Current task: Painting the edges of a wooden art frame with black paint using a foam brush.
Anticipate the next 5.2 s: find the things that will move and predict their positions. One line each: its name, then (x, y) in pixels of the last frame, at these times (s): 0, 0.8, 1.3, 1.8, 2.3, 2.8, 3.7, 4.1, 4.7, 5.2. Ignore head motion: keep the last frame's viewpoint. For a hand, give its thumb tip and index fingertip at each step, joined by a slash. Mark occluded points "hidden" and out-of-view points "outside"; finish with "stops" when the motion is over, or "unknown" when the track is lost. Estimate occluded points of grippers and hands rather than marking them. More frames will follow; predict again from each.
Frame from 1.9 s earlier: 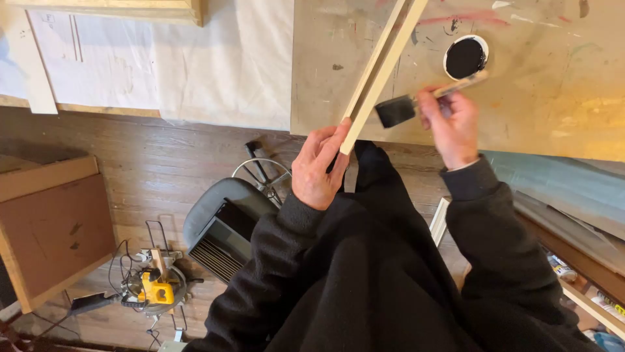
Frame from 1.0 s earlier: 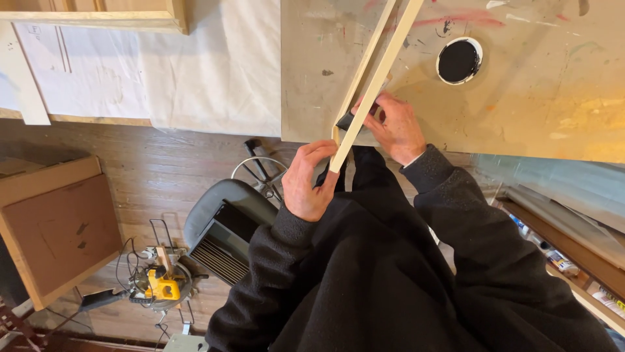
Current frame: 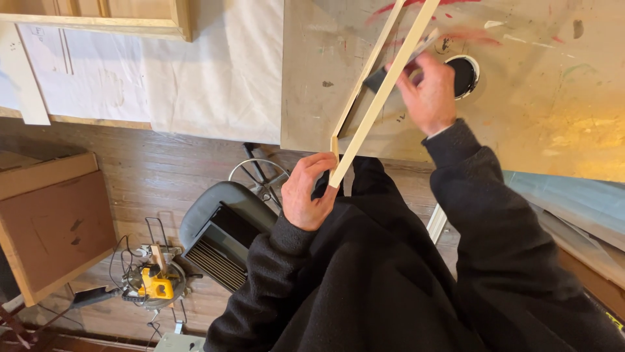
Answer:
light wooden art frame: (385, 88) (393, 76) (389, 78) (389, 80) (384, 83) stops
black foam brush with wooden handle: (393, 66) (403, 25) (402, 32) (394, 53) (392, 59) (389, 85) (370, 120) (368, 130) (376, 133) (366, 118)
left hand: (337, 177)/(329, 160) (344, 173)/(339, 158) (346, 175)/(342, 159) (343, 174)/(340, 160) (342, 175)/(339, 160) (343, 174)/(340, 159) (338, 173)/(334, 159) stops
right hand: (391, 67)/(393, 53) (402, 42)/(404, 27) (398, 48)/(402, 36) (392, 69)/(389, 59) (395, 75)/(392, 63) (392, 92)/(388, 81) (376, 129)/(370, 116) (375, 139)/(369, 130) (387, 130)/(377, 119) (365, 123)/(365, 112)

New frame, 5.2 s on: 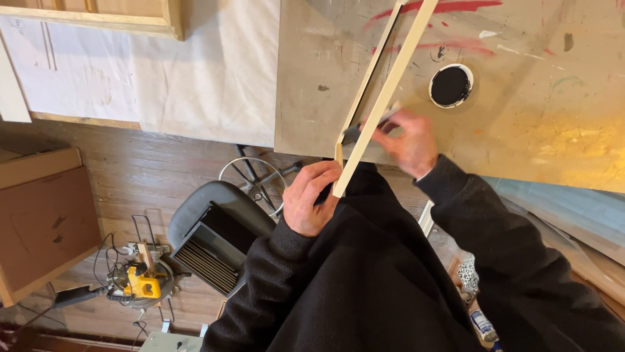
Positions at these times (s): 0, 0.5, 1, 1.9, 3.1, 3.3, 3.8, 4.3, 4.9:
light wooden art frame: (386, 94) (385, 94) (383, 89) (377, 108) (375, 92) (372, 92) (371, 89) (378, 80) (385, 74)
black foam brush with wooden handle: (367, 125) (399, 77) (469, 64) (400, 100) (354, 115) (352, 116) (349, 119) (385, 80) (386, 46)
left hand: (339, 183)/(336, 170) (338, 186)/(335, 172) (338, 181)/(334, 167) (366, 142)/(372, 89) (373, 121)/(367, 78) (371, 121)/(365, 77) (370, 119)/(363, 76) (362, 122)/(370, 86) (368, 119)/(378, 80)
right hand: (366, 130)/(366, 118) (395, 88)/(397, 80) (462, 60)/(465, 59) (393, 103)/(394, 99) (364, 117)/(358, 110) (365, 124)/(357, 116) (357, 119)/(353, 110) (383, 89)/(389, 74) (374, 74)/(373, 60)

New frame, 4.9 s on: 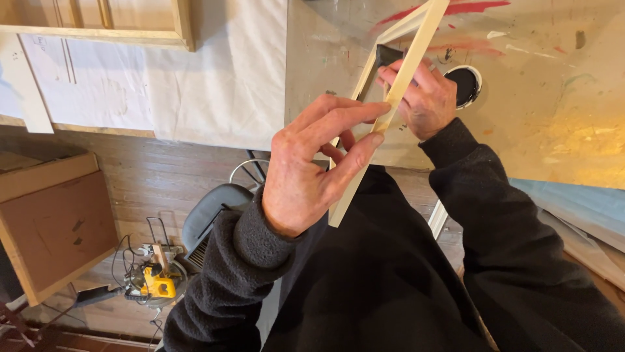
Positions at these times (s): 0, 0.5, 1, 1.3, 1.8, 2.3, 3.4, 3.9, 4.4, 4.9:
light wooden art frame: (393, 100) (393, 102) (395, 104) (396, 103) (394, 102) (394, 104) (392, 105) (399, 114) (388, 126) (420, 121)
black foam brush with wooden handle: (393, 61) (389, 64) (389, 71) (392, 63) (382, 86) hidden (367, 177) (530, 38) (506, 35) outside
left hand: (377, 141)/(386, 106) (376, 141)/(385, 106) (379, 144)/(388, 108) (380, 145)/(387, 109) (378, 144)/(386, 106) (379, 144)/(386, 107) (376, 145)/(384, 109) (382, 153)/(391, 119) (329, 183)/(335, 173) (341, 203)/(347, 190)
right hand: (382, 87)/(380, 74) (386, 91)/(381, 77) (382, 97)/(381, 81) (382, 90)/(381, 77) (382, 108)/(376, 93) (381, 137)/(368, 125) (371, 177)/(362, 168) (477, 11)/outside (444, 25)/outside outside

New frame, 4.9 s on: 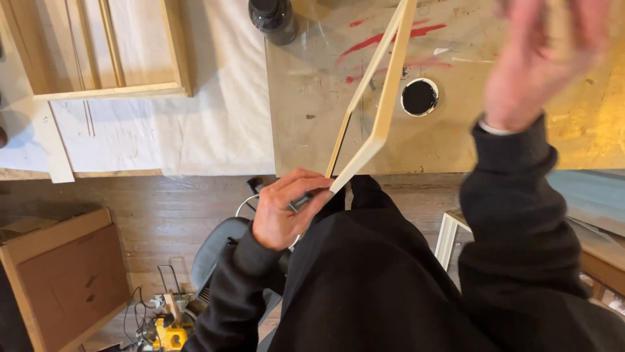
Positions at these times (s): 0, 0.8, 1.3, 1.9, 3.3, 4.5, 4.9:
light wooden art frame: (383, 112) (348, 119) (348, 117) (344, 118) (347, 103) stops
black foam brush with wooden handle: (559, 24) (364, 136) (356, 140) (354, 139) (376, 74) (362, 69) (358, 66)
left hand: (326, 194)/(329, 180) (337, 143)/(339, 129) (337, 141)/(339, 127) stops
right hand: (524, 1)/outside (358, 141)/(358, 134) (349, 150)/(350, 139) (348, 145)/(351, 139) (372, 78)/(371, 73) (362, 85)/(358, 72) (358, 87)/(353, 74)

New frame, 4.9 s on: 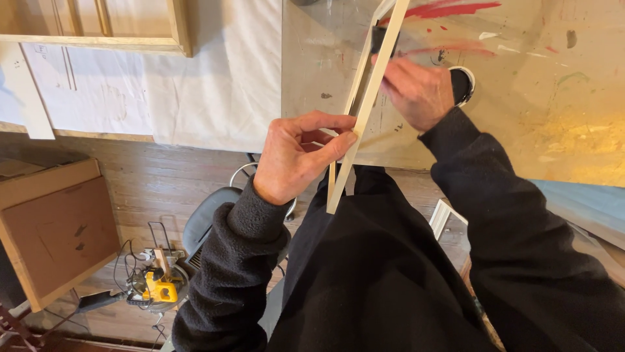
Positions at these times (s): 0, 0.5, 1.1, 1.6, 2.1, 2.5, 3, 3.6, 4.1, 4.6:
black foam brush with wooden handle: (382, 53) (379, 55) (373, 96) (372, 107) (373, 107) (364, 139) (368, 136) (366, 127) (357, 163) (359, 180)
right hand: (379, 77)/(375, 62) (377, 80)/(373, 64) (380, 114)/(373, 98) (381, 126)/(371, 113) (383, 124)/(373, 111) (375, 152)/(362, 137) (381, 148)/(364, 134) (378, 144)/(360, 123) (370, 171)/(353, 161) (367, 188)/(353, 174)

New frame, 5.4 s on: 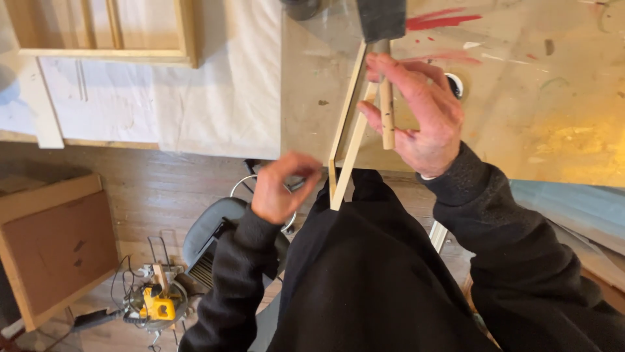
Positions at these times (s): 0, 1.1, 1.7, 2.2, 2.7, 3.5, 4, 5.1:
light wooden art frame: (363, 112) (345, 139) (359, 126) (360, 127) (359, 126) stops
black foam brush with wooden handle: (385, 61) (448, 100) (368, 135) (366, 146) (370, 140) (372, 128) (374, 130) (377, 101)
left hand: (317, 176)/(316, 165) (325, 182)/(331, 162) (341, 150)/(349, 129) (345, 152)/(350, 129) (343, 150)/(348, 127) stops
right hand: (358, 109)/(382, 62) (449, 98)/(451, 92) (364, 138)/(366, 130) (354, 151)/(354, 133) (358, 146)/(355, 129) (357, 148)/(359, 135) (358, 147)/(355, 130) (367, 116)/(365, 103)

